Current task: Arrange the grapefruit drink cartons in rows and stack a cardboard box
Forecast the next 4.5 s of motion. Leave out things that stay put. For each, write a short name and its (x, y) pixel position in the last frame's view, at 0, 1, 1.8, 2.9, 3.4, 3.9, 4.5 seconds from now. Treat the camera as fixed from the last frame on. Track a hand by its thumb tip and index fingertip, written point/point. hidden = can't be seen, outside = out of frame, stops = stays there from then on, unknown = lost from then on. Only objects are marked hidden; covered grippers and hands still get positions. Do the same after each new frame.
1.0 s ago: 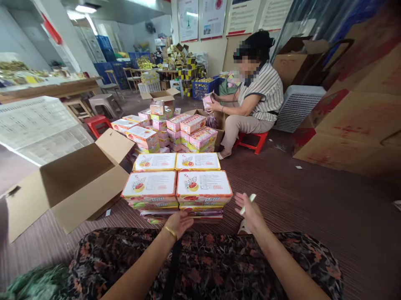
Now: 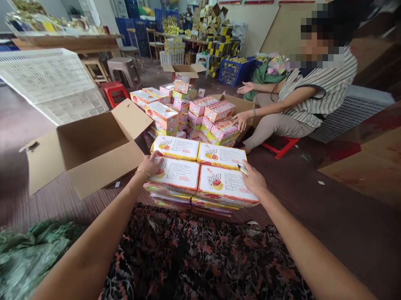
small white utility knife: (243, 169) (215, 162) (218, 154) (221, 157) (222, 157) (182, 145) (190, 152)
left hand: (162, 159)/(158, 153) (187, 159)/(186, 152) (201, 166)/(203, 148) (197, 162)/(192, 152) (194, 166)/(186, 165) (194, 169)/(185, 168) (194, 165)/(185, 159)
right hand: (243, 173)/(242, 162) (218, 165)/(214, 157) (225, 150)/(220, 150) (221, 156)/(218, 158) (220, 156)/(220, 162) (181, 144)/(187, 150) (194, 148)/(199, 154)

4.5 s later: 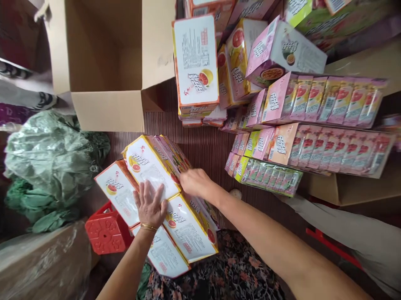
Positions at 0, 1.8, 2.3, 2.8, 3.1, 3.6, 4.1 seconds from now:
small white utility knife: (177, 178) (194, 153) (197, 156) (205, 171) (212, 183) (211, 203) (196, 190)
right hand: (182, 182)/(186, 186) (193, 154)/(193, 157) (198, 157)/(198, 161) (198, 169)/(199, 172) (213, 183)/(211, 190) (212, 206)/(211, 208) (196, 192)/(196, 194)

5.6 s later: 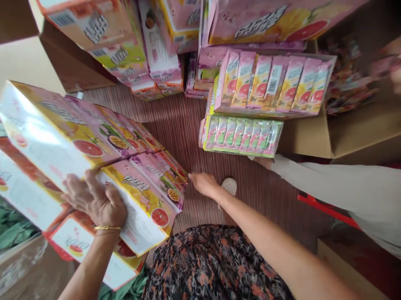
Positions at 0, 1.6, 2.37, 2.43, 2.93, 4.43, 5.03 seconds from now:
small white utility knife: (190, 176) (198, 189) (72, 263) (45, 285) (32, 251) (110, 210) (114, 198)
left hand: (112, 187)/(85, 171) (119, 192)/(89, 175) (60, 250)/(99, 234) (24, 284)/(82, 263) (32, 255)/(45, 257) (104, 208)/(115, 207) (108, 196)/(117, 197)
right hand: (188, 179)/(189, 185) (199, 187)/(200, 190) outside/(67, 241) outside/(52, 258) (20, 212)/(23, 194) (51, 200)/(42, 183) (55, 200)/(30, 190)

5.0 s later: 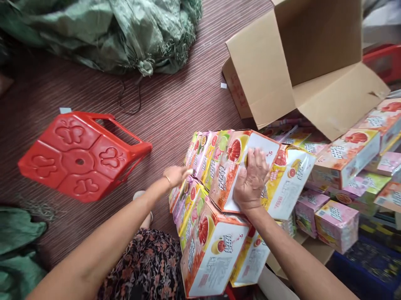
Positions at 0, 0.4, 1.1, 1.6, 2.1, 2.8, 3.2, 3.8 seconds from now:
small white utility knife: (189, 172) (189, 170) (180, 154) (177, 162) (166, 207) (204, 215) (174, 230) (179, 203)
left hand: (192, 168)/(188, 173) (191, 169)/(188, 172) (181, 155)/(179, 159) (177, 162)/(174, 165) (165, 208)/(159, 219) (205, 221)/(199, 217) (182, 233)/(176, 231) (184, 207)/(179, 207)
right hand: (244, 172)/(252, 151) (244, 172)/(252, 150) (243, 172)/(252, 149) (242, 170)/(252, 149) (239, 163)/(244, 143) (223, 232)/(228, 211) (224, 237)/(230, 217) (224, 237)/(232, 219)

